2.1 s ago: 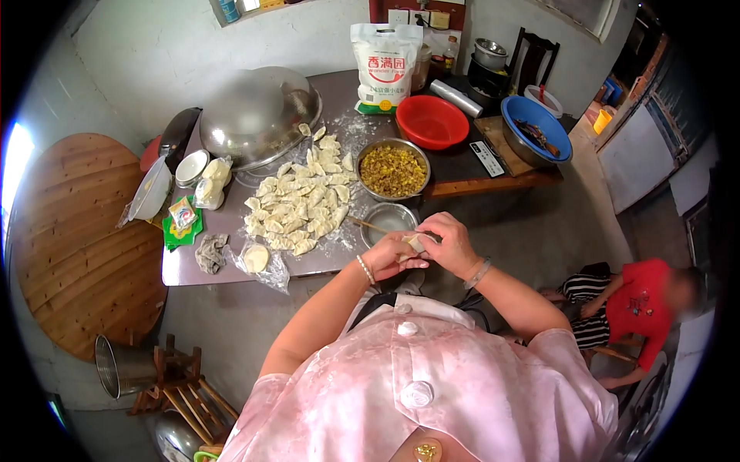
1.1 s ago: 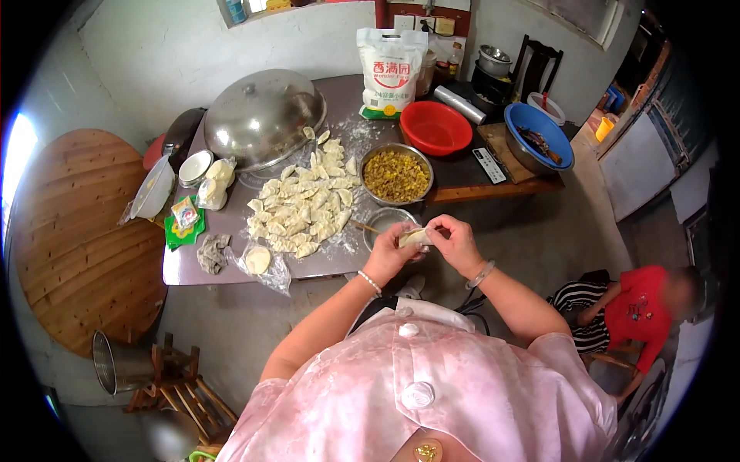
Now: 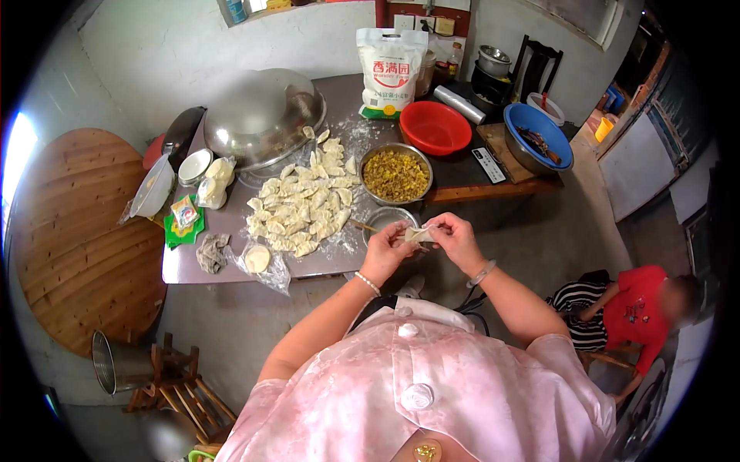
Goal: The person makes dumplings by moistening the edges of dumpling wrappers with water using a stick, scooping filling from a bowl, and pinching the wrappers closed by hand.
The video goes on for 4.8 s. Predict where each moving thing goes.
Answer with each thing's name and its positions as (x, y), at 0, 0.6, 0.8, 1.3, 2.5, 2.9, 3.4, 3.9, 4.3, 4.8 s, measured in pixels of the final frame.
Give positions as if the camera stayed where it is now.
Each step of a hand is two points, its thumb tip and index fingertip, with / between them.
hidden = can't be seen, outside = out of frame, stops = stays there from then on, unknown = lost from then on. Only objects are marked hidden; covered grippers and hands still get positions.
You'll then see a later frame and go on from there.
folded dumpling: (417, 236) (421, 237) (419, 236) (401, 240) (404, 236) (405, 238) (407, 234) (403, 233) (411, 236) (417, 234)
right hand: (430, 229)/(429, 228) (429, 229)/(428, 229) (427, 229)/(427, 229) (412, 233)/(411, 233) (420, 235)/(419, 234) (423, 231)/(421, 227) (423, 221)/(423, 207) (418, 231)/(420, 229) (420, 230)/(421, 231) (426, 229)/(429, 225)

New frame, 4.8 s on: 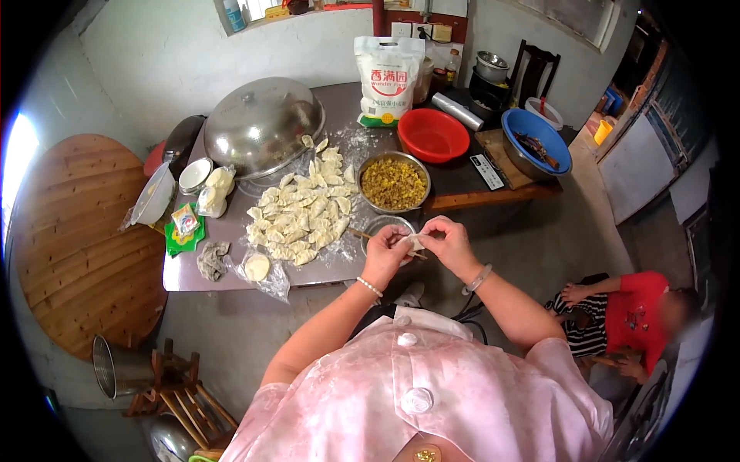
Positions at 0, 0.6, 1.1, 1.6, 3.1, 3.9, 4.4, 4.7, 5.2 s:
folded dumpling: (413, 243) (413, 245) (420, 245) (421, 247) (424, 244) (428, 245) (432, 246) (430, 246) (429, 256)

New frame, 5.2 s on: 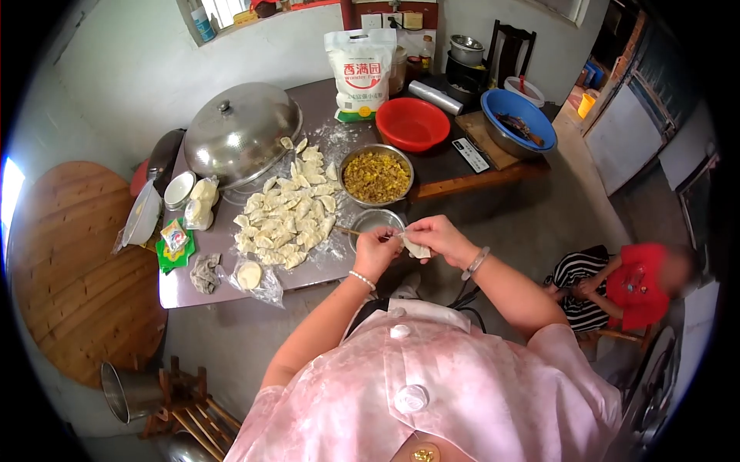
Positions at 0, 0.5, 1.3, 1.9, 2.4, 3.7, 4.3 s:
folded dumpling: (416, 247) (419, 228) (404, 245) (395, 244) (366, 250) hidden hidden
left hand: (399, 237)/(401, 235) (422, 245)/(423, 250) (405, 246)/(407, 241) (392, 243)/(396, 239) (361, 250)/(365, 247) (326, 290)/(331, 290) (262, 275)/(263, 275)
right hand: (408, 235)/(406, 236) (417, 222)/(415, 217) (420, 225)/(420, 227) (497, 110)/(492, 104) (438, 217)/(434, 219) (464, 232)/(460, 231) (460, 238)/(456, 233)

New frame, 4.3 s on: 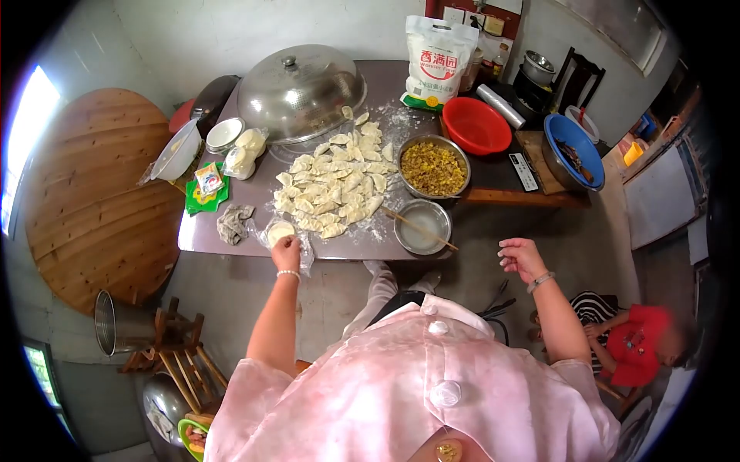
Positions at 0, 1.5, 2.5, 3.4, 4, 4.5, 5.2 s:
round dumpling wrapper: (280, 233) (283, 232) (282, 230) (285, 236) (378, 232) (428, 230) (419, 229)
left hand: (297, 238)/(297, 239) (291, 245)/(274, 234) (284, 242)/(283, 240) (276, 230)/(275, 228) (360, 219)/(366, 216) (396, 223)/(403, 227) (404, 215)/(421, 207)
right hand: (504, 250)/(502, 245) (513, 298)/(513, 289) (526, 296)/(532, 275) (521, 252)/(520, 240) (413, 228)/(409, 227) (427, 224)/(427, 224) (504, 206)/(509, 187)

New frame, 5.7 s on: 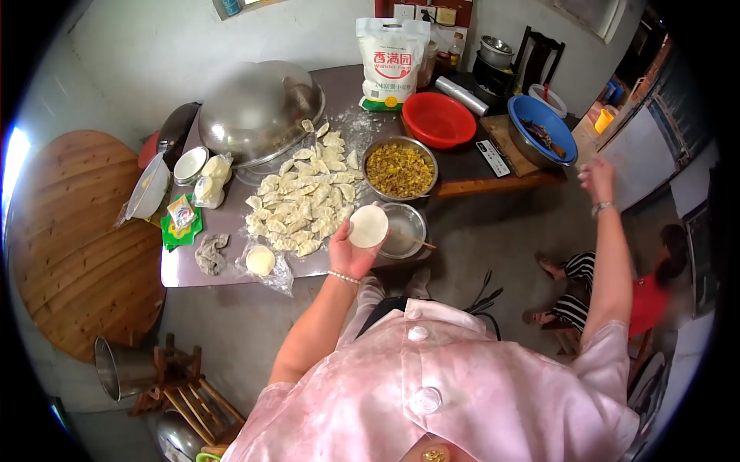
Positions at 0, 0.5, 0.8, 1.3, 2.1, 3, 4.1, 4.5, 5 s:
round dumpling wrapper: (368, 226) (351, 237) (354, 242) (356, 241) (380, 236) (363, 242) (375, 231) (367, 226) (356, 232)
wooden stick: (400, 234) (391, 230) (388, 226) (417, 226) (416, 238) (416, 236) (389, 243) (392, 246) (416, 234)
left hand: (349, 219)/(368, 207) (332, 230)/(350, 218) (337, 234)/(355, 224) (336, 232)/(356, 222) (361, 226)/(383, 217) (335, 231)/(363, 222) (339, 220)/(377, 212) (329, 218)/(368, 206) (332, 224)/(354, 214)
right hand: (589, 166)/(589, 155) (416, 234)/(409, 234) (406, 234)/(401, 229) (441, 233)/(429, 229) (442, 248)/(432, 240) (431, 237)/(426, 236) (421, 252)/(412, 242) (427, 253)/(417, 243) (438, 236)/(431, 233)

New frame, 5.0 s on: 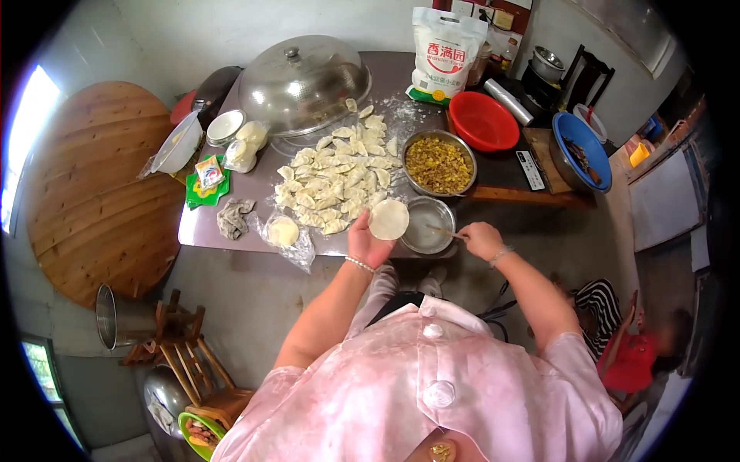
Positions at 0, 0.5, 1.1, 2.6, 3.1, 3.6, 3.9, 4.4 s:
wooden stick: (446, 232) (445, 233) (437, 236) (429, 224) stops
metal spoon: hidden hidden hidden (452, 193) (455, 189) (445, 187) (447, 186) (463, 180)
right hand: (467, 238)/(461, 234) (469, 247)/(459, 238) (470, 246)/(460, 237) (453, 194)/(455, 192) (463, 176)/(462, 175) (452, 180)/(449, 180) (458, 182)/(455, 184) (471, 176)/(466, 176)

